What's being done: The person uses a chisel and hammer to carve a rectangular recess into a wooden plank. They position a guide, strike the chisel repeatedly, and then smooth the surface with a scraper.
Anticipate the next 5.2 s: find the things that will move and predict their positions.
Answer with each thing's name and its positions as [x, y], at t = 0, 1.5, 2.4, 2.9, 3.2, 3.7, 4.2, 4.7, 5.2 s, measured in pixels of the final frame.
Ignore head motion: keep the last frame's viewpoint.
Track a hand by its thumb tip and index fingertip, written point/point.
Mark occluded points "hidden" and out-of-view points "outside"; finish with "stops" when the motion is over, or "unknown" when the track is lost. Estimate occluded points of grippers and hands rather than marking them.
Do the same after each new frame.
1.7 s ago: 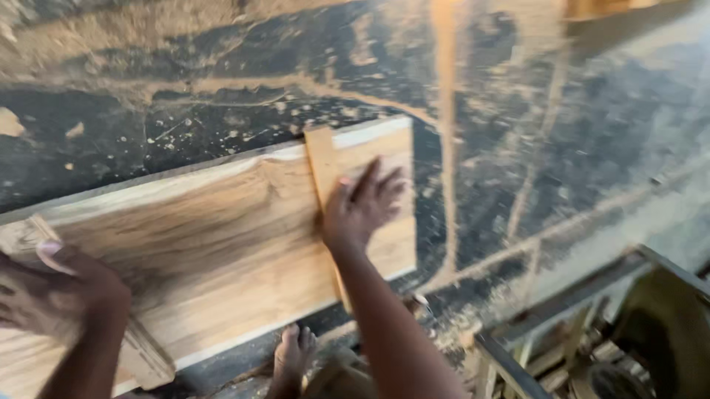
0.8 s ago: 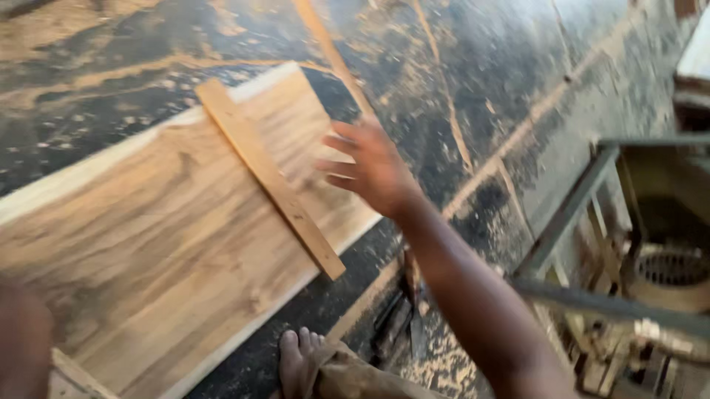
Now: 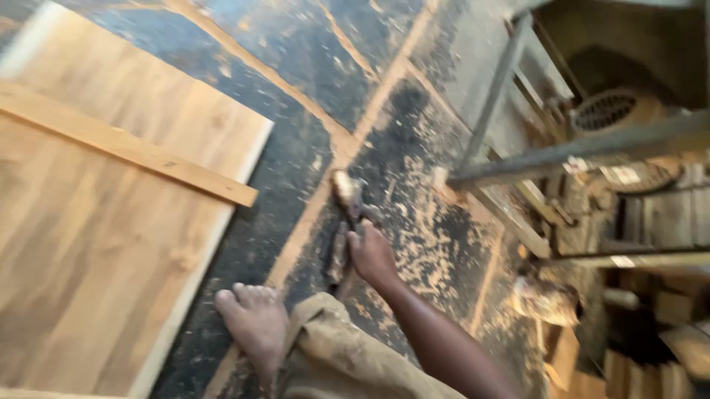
wide-bladed chisel: [351, 208] [218, 327] [126, 352] [91, 365] [95, 367] [96, 372] [94, 358] [78, 371] [106, 362]
ball-peen hammer with wooden handle: [338, 253] hidden hidden [427, 242] [390, 235] [346, 253] [355, 221] [355, 223] [335, 221]
left hand: [222, 290]/[223, 291] [263, 339]/[271, 305] [178, 325]/[158, 315] [140, 320]/[108, 322] [139, 326]/[113, 327] [140, 327]/[115, 327] [141, 316]/[123, 314] [116, 326]/[113, 323] [165, 320]/[127, 309]
right hand: [351, 226]/[362, 216] [373, 303]/[353, 276] [406, 229]/[397, 239] [411, 242]/[423, 233] [369, 255]/[375, 245] [316, 247]/[325, 251] [330, 217]/[333, 219] [319, 232]/[323, 214] [320, 206]/[323, 205]

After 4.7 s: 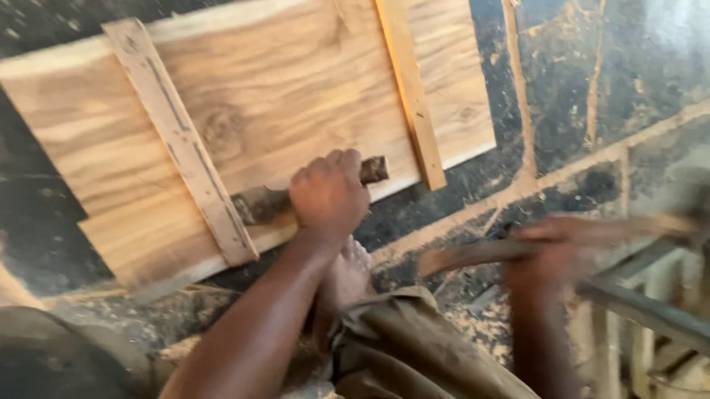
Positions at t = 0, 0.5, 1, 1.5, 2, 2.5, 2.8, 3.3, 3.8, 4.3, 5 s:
wide-bladed chisel: [308, 188] [309, 196] [306, 201] [298, 203] [292, 200] [305, 213] [302, 208] [293, 212] [307, 207] [317, 210] [303, 206]
ball-peen hammer with wooden handle: [566, 242] [548, 230] [594, 232] [537, 235] [459, 238] [511, 232] [448, 245] [429, 245] [433, 246] [413, 236] [413, 236]
left hand: [349, 180]/[351, 176] [361, 200]/[349, 173] [353, 198]/[344, 170] [341, 184]/[337, 172] [339, 182]/[334, 166] [342, 204]/[338, 181] [339, 202]/[337, 181] [344, 200]/[339, 184] [369, 216]/[376, 195] [346, 214]/[352, 185] [247, 270]/[223, 274]
right hand: [520, 227]/[527, 217] [536, 211]/[539, 212] [573, 212]/[562, 219] [510, 226]/[514, 218] [444, 248]/[444, 235] [496, 226]/[507, 213] [433, 254]/[434, 242] [421, 254]/[423, 241] [425, 248]/[432, 233] [388, 218]/[395, 187] [315, 221]/[316, 189]

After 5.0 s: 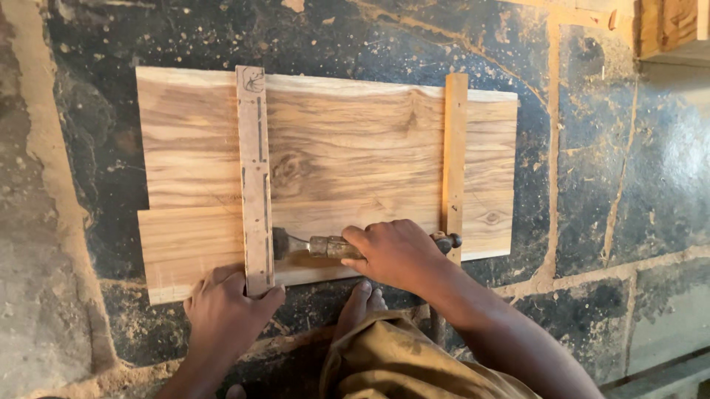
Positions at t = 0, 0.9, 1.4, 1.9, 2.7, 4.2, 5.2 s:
wooden strip with one white face: [256, 182] [258, 177] [261, 181] [262, 174] [256, 188] [422, 182] [405, 173]
wide-bladed chisel: [338, 246] [334, 193] [321, 190] [343, 135] [341, 162] [338, 207] [338, 207]
ball-peen hammer with wooden handle: [439, 290] [439, 290] [439, 290] [439, 290] [439, 290] [497, 332] [556, 244]
left hand: [278, 295]/[256, 294] [281, 292]/[261, 287] [286, 293]/[255, 278] [286, 293]/[270, 281] [275, 300]/[254, 299] [365, 209]/[355, 179] [351, 203]/[349, 162]
right hand: [348, 262]/[353, 233] [345, 210]/[360, 186] [334, 209]/[349, 186] [362, 168]/[378, 145] [341, 182]/[366, 171] [472, 333]/[475, 324] [517, 245]/[527, 244]

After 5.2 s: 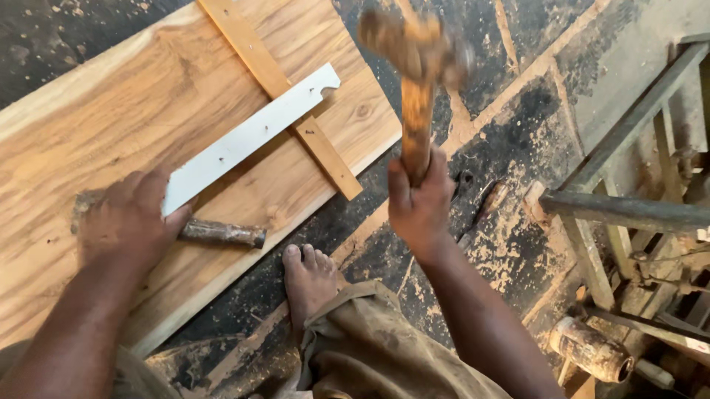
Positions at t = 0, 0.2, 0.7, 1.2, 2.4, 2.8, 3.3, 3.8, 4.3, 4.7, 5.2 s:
wooden strip with one white face: [238, 146] [245, 155] [249, 154] [239, 147] [250, 165] [246, 158] [251, 160] [245, 157] [312, 102] [313, 90] [307, 87]
ball-peen hammer with wooden handle: [416, 150] [390, 151] [384, 165] [393, 152] [356, 178] [368, 157] [349, 171] [405, 197] [402, 200] [374, 175] [357, 155]
left hand: [199, 216]/[168, 171] [197, 216]/[172, 177] [192, 214]/[172, 178] [192, 212]/[168, 174] [204, 223]/[180, 182] [206, 221]/[180, 183] [204, 220]/[181, 180] [208, 219]/[187, 199] [287, 161]/[251, 136] [291, 153]/[255, 140] [292, 150]/[256, 143]
right hand: [390, 166]/[405, 155] [379, 172]/[397, 161] [372, 171]/[396, 158] [377, 164]/[400, 155] [360, 192]/[379, 180] [363, 188]/[381, 172] [350, 193]/[370, 175] [390, 203]/[399, 202] [390, 212]/[396, 213] [357, 188]/[370, 177] [349, 175]/[367, 163]

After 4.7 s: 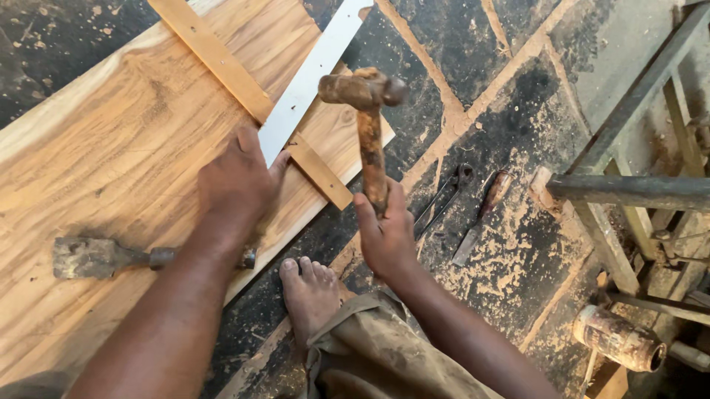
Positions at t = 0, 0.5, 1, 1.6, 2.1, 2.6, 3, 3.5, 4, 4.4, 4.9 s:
wooden strip with one white face: [307, 86] [301, 83] [313, 85] [315, 82] [323, 69] [278, 126] [246, 105] [234, 154] [224, 160] [232, 168] [224, 163]
ball-peen hammer with wooden handle: [375, 177] [352, 155] [353, 162] [351, 162] [458, 237] [456, 235] [448, 234] [422, 214] [365, 153] [371, 177] [351, 164]
left hand: [287, 155]/[249, 143] [287, 152]/[250, 146] [291, 150]/[253, 140] [293, 149]/[254, 140] [260, 46]/[253, 35] [289, 38]/outside [234, 192]/[200, 148] [190, 209]/[171, 181] [170, 201]/[164, 196] [170, 204]/[168, 190] [170, 198]/[165, 192]
right hand: [357, 191]/[372, 177] [349, 177]/[368, 162] [349, 177]/[371, 159] [354, 173]/[377, 153] [444, 225]/[443, 230] [437, 231]/[448, 229] [434, 230]/[450, 225] [410, 223]/[420, 216] [371, 180]/[387, 166] [377, 192]/[395, 180] [367, 184]/[386, 175]

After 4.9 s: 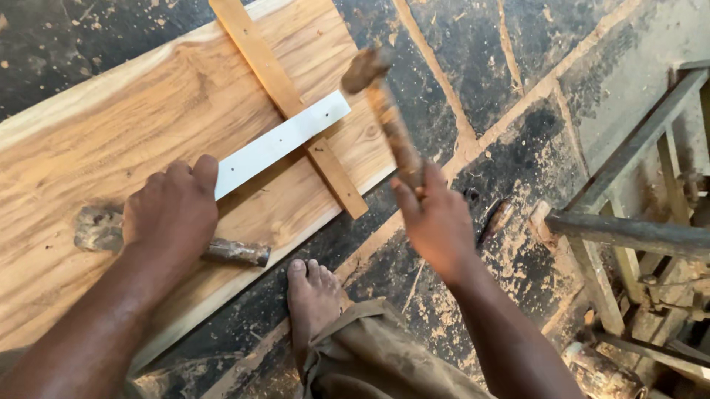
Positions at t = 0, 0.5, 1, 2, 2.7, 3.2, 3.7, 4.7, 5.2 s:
wide wooden plank with an orange cross batten: [150, 180] [150, 180] [150, 180] [150, 180] [150, 180] [150, 180] [121, 206] [148, 237] [148, 237]
wooden strip with one white face: [260, 155] [259, 146] [259, 155] [268, 134] outside hidden hidden hidden hidden
wide-bladed chisel: [172, 242] [172, 242] [172, 242] [172, 242] [172, 242] [134, 216] [24, 132] [4, 226] [372, 168]
ball-peen hammer with wooden handle: [405, 161] [402, 173] [390, 180] [436, 244] [410, 268] [410, 268] [410, 268] [410, 268] [437, 260]
left hand: [206, 184]/[200, 179] [205, 179]/[202, 173] [203, 184]/[199, 178] [233, 192]/[233, 175] outside [135, 228]/[146, 208] [70, 162]/[14, 120] [20, 260]/outside [350, 147]/[356, 147]
right hand: [397, 186]/[415, 179] [387, 188]/[405, 177] [386, 187]/[406, 178] [423, 250]/[427, 249] [309, 260]/[313, 254] [372, 181]/[398, 159] [352, 182]/[381, 156] [414, 272]/[440, 260] [433, 253]/[438, 249]

